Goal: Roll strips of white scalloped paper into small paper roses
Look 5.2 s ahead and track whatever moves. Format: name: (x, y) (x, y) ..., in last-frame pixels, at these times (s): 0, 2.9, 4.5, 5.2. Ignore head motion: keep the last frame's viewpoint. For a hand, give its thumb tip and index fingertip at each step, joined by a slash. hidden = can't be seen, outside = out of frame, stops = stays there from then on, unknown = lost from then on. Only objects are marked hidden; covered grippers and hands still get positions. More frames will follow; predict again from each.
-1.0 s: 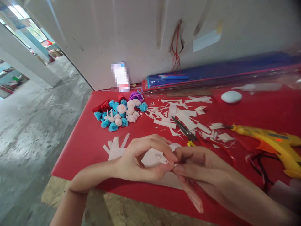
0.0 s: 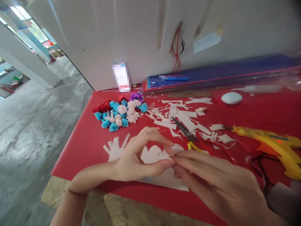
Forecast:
small white rolled paper rose: (169, 158) (174, 165) (175, 163) (171, 162)
left hand: (174, 162)/(173, 150) (160, 154)/(163, 156) (174, 166)/(173, 164) (169, 165)/(168, 165)
right hand: (183, 158)/(168, 167) (170, 161)/(165, 173) (186, 166)/(169, 158) (183, 164)/(167, 154)

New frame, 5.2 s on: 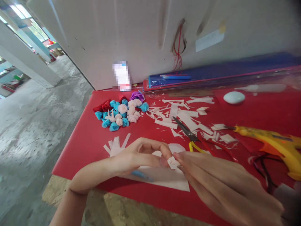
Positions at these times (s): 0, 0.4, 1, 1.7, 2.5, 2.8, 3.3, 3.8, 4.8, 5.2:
small white rolled paper rose: (173, 163) (173, 165) (174, 162) (172, 156) (169, 155) (169, 154) (167, 152) (167, 153) (180, 154) (181, 161)
left hand: (171, 165)/(170, 166) (168, 169)/(168, 178) (175, 165)/(170, 163) (169, 155)/(166, 153) (162, 147)/(162, 154) (165, 148)/(163, 152) (163, 148)/(160, 155) (162, 148)/(160, 155) (167, 152)/(173, 159) (174, 160)/(171, 164)
right hand: (185, 164)/(169, 154) (194, 175)/(173, 161) (194, 169)/(174, 155) (189, 157)/(164, 153) (183, 159)/(165, 158) unknown

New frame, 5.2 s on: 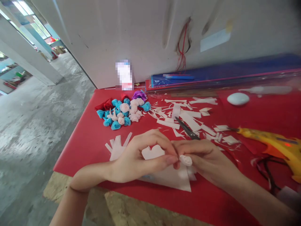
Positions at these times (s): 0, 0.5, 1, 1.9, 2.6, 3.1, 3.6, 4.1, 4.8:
small white rolled paper rose: (186, 161) (181, 165) (176, 156) (170, 153) (169, 160) (167, 161) (171, 163) (173, 159) (170, 154)
left hand: (178, 160)/(175, 163) (180, 164)/(173, 167) (181, 165)/(171, 157) (167, 157)/(161, 157) (162, 151)/(168, 154) (166, 157)/(167, 160) (165, 157)/(165, 162) (168, 156)/(167, 157) (170, 151)/(167, 151)
right hand: (179, 157)/(177, 172) (179, 156)/(177, 167) (179, 150)/(180, 162) (174, 158)/(171, 158) (172, 163)/(169, 160) (168, 168)/(171, 175) (168, 164)/(165, 163) (174, 156)/(169, 162) (178, 157)/(170, 159)

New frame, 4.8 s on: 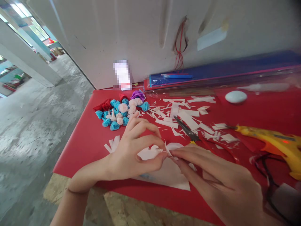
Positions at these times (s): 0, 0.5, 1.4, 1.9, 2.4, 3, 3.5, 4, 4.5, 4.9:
small white rolled paper rose: (167, 153) (166, 157) (175, 159) (173, 158) (169, 158) (170, 152) (174, 149) (173, 149) (175, 156) (172, 160)
left hand: (166, 150)/(164, 150) (164, 152)/(166, 155) (177, 176)/(179, 152) (178, 163)/(173, 165) (178, 162)/(171, 165) (176, 159)/(173, 160) (175, 154)/(177, 156) (172, 152)/(176, 153) (174, 155)/(170, 153) (165, 160)/(163, 162)
right hand: (175, 156)/(167, 159) (167, 159)/(170, 158) (174, 163)/(173, 165) (173, 158)/(178, 155) (185, 165)/(175, 164) (178, 157)/(170, 157) (172, 152)/(173, 156) (172, 155)/(175, 155) (179, 161)/(176, 163) (177, 163)/(172, 163)

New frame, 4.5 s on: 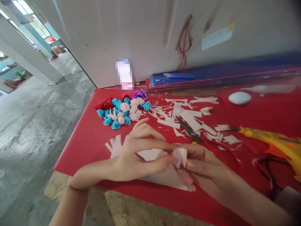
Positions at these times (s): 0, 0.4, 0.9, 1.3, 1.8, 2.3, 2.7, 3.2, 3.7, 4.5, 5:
small white rolled paper rose: (180, 157) (176, 161) (186, 176) (186, 180) (179, 170) (180, 162) (179, 151) (176, 147) (177, 143) (176, 150) (178, 159)
left hand: (179, 155)/(174, 153) (170, 160)/(167, 162) (176, 173)/(178, 176) (179, 180)/(179, 182) (177, 169)/(174, 168) (172, 156)/(172, 142) (173, 150)/(169, 152) (170, 147)/(171, 151) (177, 148)/(179, 148) (179, 157)/(178, 157) (182, 166)/(182, 167)

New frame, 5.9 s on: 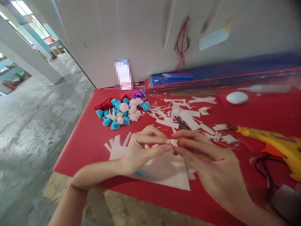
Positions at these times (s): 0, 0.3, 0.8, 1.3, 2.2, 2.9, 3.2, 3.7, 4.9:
small white rolled paper rose: (173, 144) (173, 144) (173, 146) (173, 148) (172, 144) (175, 152) (174, 153) (172, 154) (172, 163)
left hand: (174, 148)/(178, 142) (175, 148)/(180, 145) (178, 152)/(183, 148) (177, 151)/(180, 153) (173, 147)/(175, 144) (177, 157)/(179, 152) (177, 158)/(179, 154) (174, 157)/(176, 155) (173, 165)/(182, 164)
right hand: (173, 146)/(174, 145) (172, 146)/(173, 149) (172, 148)/(174, 152) (170, 151)/(174, 154) (169, 148)/(172, 146) (176, 157)/(174, 157) (175, 158)/(175, 158) (169, 159)/(171, 161) (174, 164)/(179, 168)

